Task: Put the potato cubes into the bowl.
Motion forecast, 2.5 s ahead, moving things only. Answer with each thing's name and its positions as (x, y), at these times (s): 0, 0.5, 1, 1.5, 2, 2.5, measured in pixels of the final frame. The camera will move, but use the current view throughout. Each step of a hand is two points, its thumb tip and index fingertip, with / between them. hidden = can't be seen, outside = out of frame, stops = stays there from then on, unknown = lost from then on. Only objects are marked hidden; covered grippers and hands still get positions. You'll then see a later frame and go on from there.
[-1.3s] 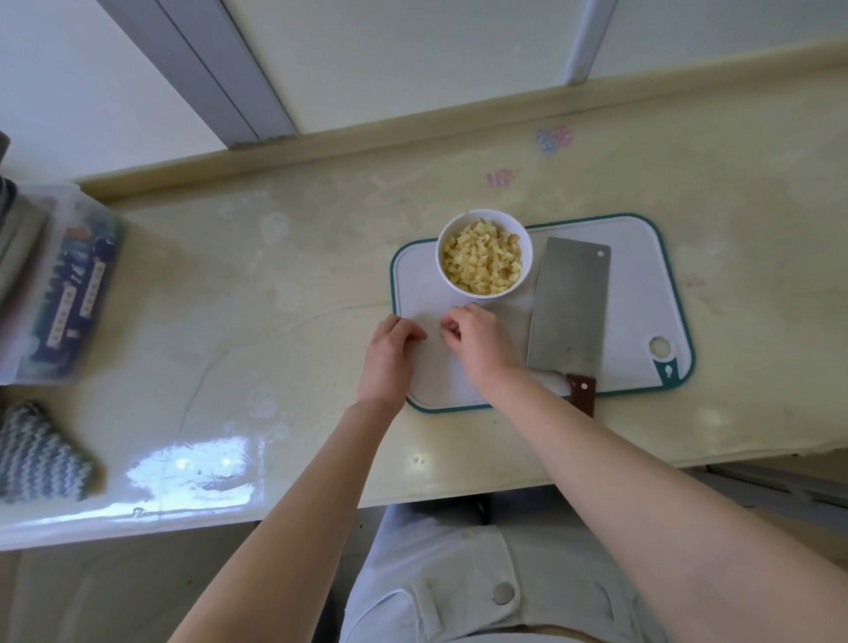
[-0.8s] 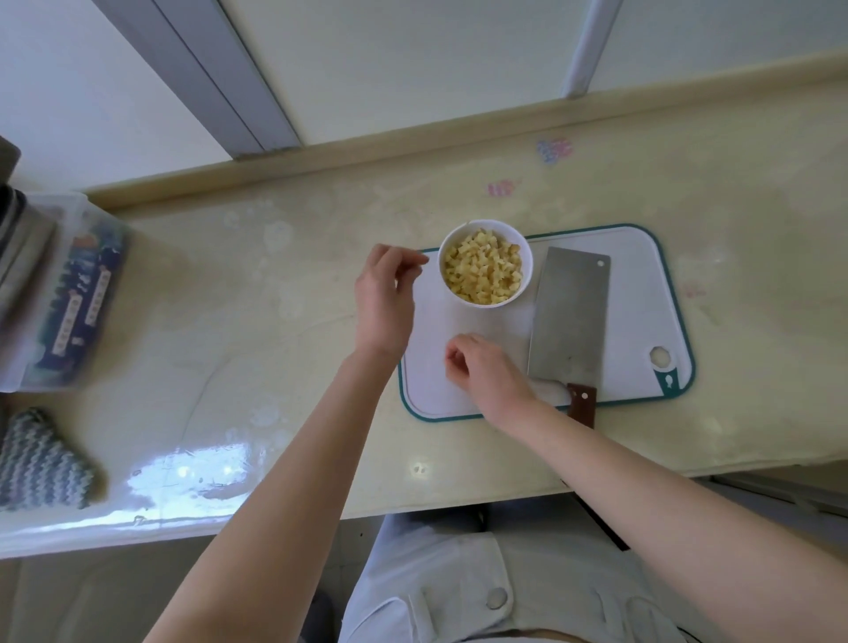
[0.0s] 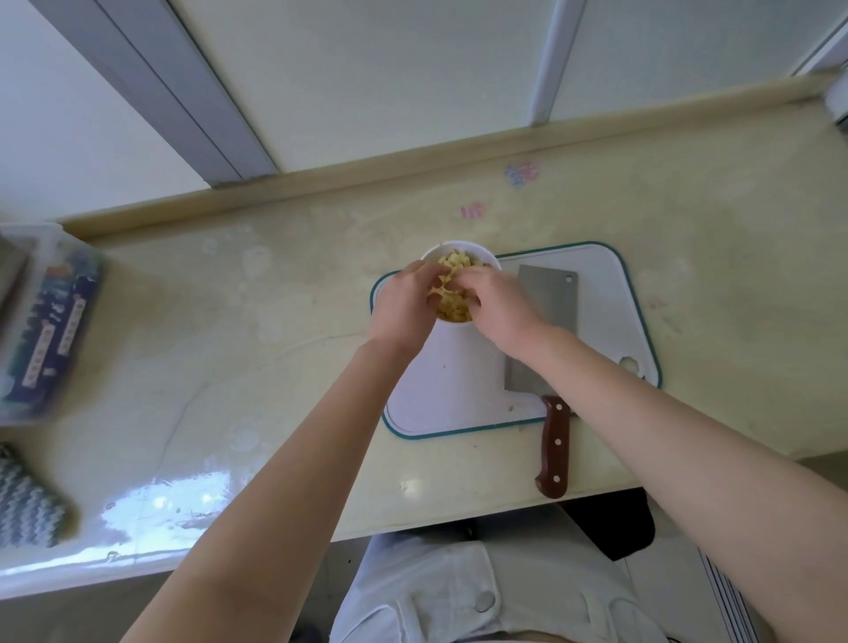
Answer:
small potato piece: hidden hidden (516, 429) (483, 313) hidden hidden
left hand: (425, 293)/(445, 272) (440, 337)/(450, 325) (433, 397)/(448, 383) (433, 396)/(446, 379) (437, 360)/(436, 363) (447, 309)/(442, 311)
right hand: (470, 294)/(448, 286) (510, 423)/(526, 418) (514, 415)/(515, 415) (482, 307)/(489, 314) (501, 317)/(484, 305) (518, 371)/(504, 361)

